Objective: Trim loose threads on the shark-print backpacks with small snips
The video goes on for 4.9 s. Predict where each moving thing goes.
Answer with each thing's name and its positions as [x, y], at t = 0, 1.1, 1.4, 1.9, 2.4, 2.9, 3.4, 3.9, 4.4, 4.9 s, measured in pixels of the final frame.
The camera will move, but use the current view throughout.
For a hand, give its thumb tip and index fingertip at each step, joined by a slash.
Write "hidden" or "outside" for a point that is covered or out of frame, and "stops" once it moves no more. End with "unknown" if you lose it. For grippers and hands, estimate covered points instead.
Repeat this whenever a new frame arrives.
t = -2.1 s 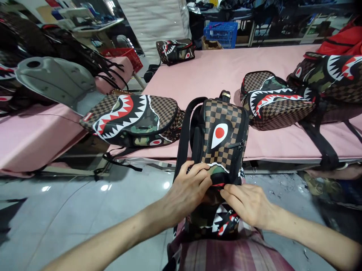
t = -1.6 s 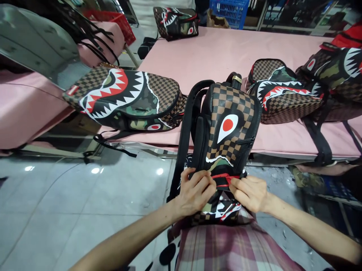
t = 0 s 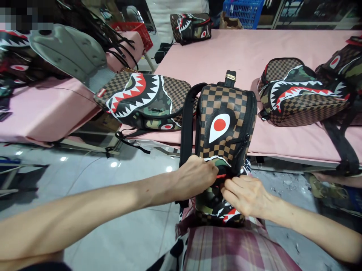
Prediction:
checkered camo shark-print backpack: [223, 154] [221, 161] [220, 161] [219, 159] [220, 159] [223, 158] [223, 155] [219, 156] [240, 160] [251, 154]
small black thread snips: hidden hidden hidden hidden hidden hidden hidden hidden [303, 181] [295, 176]
left hand: [204, 174]/[206, 180] [200, 175]/[207, 176] [198, 175]/[205, 177] [198, 175]/[205, 176] [197, 175]/[205, 177] [172, 165]/[161, 174] [209, 185]/[212, 188] [207, 181]/[211, 185] [261, 189]/[254, 192] [266, 203]/[271, 196]
right hand: [228, 191]/[228, 195] [227, 168]/[233, 172] [223, 168]/[227, 171] [224, 169]/[229, 174] [224, 169]/[228, 176] [230, 168]/[232, 175] [234, 174]/[232, 180] [230, 168]/[229, 177] [285, 175]/[285, 186] [284, 175]/[277, 183]

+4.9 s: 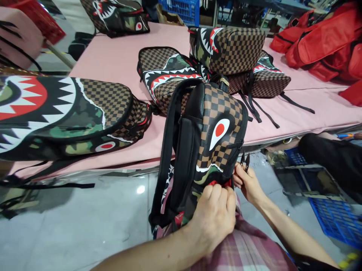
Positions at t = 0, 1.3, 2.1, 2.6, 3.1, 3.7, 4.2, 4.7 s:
checkered camo shark-print backpack: [206, 154] [210, 103] [189, 123] [189, 136] [193, 145] [179, 149] [201, 153] [228, 148]
small black thread snips: [245, 163] [260, 110] [241, 161] [232, 166] [224, 171] [214, 180] [237, 197] [252, 188]
left hand: [225, 200]/[230, 190] [199, 158]/[194, 160] [131, 98]/[138, 100] unknown
right hand: [236, 165]/[234, 174] [255, 107]/[248, 105] [232, 158]/[217, 141] [229, 150]/[210, 154] [225, 167]/[209, 176] [218, 178]/[207, 184] [246, 187]/[222, 191] [253, 183]/[245, 186]

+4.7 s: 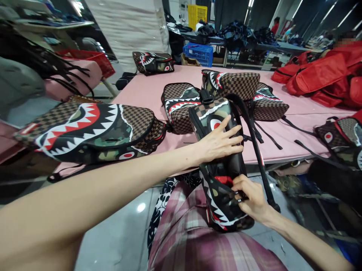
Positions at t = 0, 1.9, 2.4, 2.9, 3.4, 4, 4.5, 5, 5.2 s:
checkered camo shark-print backpack: [222, 162] [228, 122] [241, 125] [233, 121] [223, 121] [226, 118] stops
small black thread snips: [240, 197] [227, 183] [218, 172] [213, 173] [233, 180] [231, 177] [228, 175] stops
right hand: [242, 194]/[234, 194] [223, 173]/[216, 173] [224, 175]/[217, 169] [215, 173]/[216, 169] [235, 180]/[233, 174] [233, 179]/[234, 177] [230, 176]/[232, 177] stops

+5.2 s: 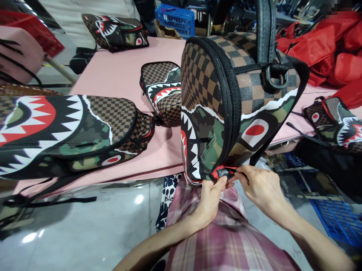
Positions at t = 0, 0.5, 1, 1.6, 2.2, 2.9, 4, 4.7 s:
small black thread snips: [238, 172] [233, 177] [234, 176] [232, 176] [233, 175] [231, 175] [224, 176] [241, 177]
left hand: [230, 176]/[225, 187] [231, 178]/[227, 185] [231, 178]/[231, 175] [231, 177]/[229, 178] [231, 178]/[230, 178] [230, 177]/[229, 179] [227, 180]/[225, 179] [230, 178]/[229, 184]
right hand: [240, 173]/[239, 173] [237, 180]/[235, 178] [239, 179]/[238, 177] [235, 178]/[233, 176] [236, 176]/[233, 174] [235, 178]/[233, 176] [228, 173]/[222, 171] [241, 182]/[239, 173]

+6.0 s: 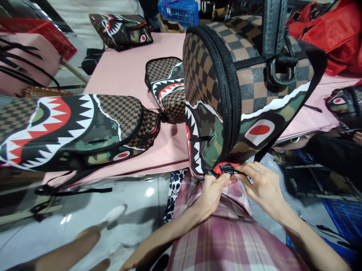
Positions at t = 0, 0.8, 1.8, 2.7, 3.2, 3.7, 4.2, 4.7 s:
checkered camo shark-print backpack: [243, 98] [244, 98] [245, 97] [247, 97] [245, 96] [243, 101] [235, 105] [207, 108]
small black thread snips: [235, 171] [235, 170] [235, 171] [235, 170] [235, 171] [224, 176] [283, 186] [314, 159]
left hand: [234, 174]/[233, 177] [234, 175]/[233, 178] [233, 175]/[233, 179] [234, 175]/[233, 178] [234, 175]/[233, 179] [233, 176]/[228, 174] [232, 176]/[230, 183] [194, 160]/[194, 167]
right hand: [238, 174]/[235, 171] [237, 174]/[234, 170] [238, 173]/[235, 170] [237, 172]/[233, 169] [239, 171]/[235, 169] [231, 173]/[222, 167] [282, 179]/[263, 173] [290, 156]/[279, 156]

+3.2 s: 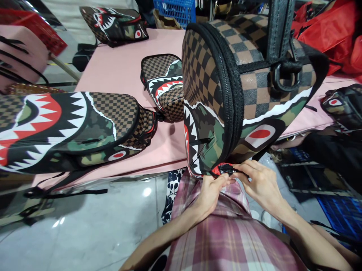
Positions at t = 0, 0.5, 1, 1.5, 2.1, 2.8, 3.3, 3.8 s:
checkered camo shark-print backpack: [244, 96] [242, 101] [234, 106] [206, 108] [204, 116] [252, 147] [254, 149] [282, 136]
small black thread snips: [234, 171] [222, 176] [281, 186] [311, 160] [303, 73] [309, 174] [288, 180] [301, 137]
left hand: [233, 175]/[232, 179] [232, 177]/[227, 175] [231, 177]/[229, 184] [193, 161]/[193, 168] [106, 107]/[97, 81] [219, 145]/[235, 126] [209, 145]/[209, 151] [308, 96]/[262, 86]
right hand: [238, 171]/[233, 169] [230, 173]/[220, 167] [280, 179]/[261, 173] [288, 157]/[277, 157] [288, 68]/[272, 59] [284, 156]/[293, 149] [303, 155]/[279, 148] [305, 130]/[306, 115]

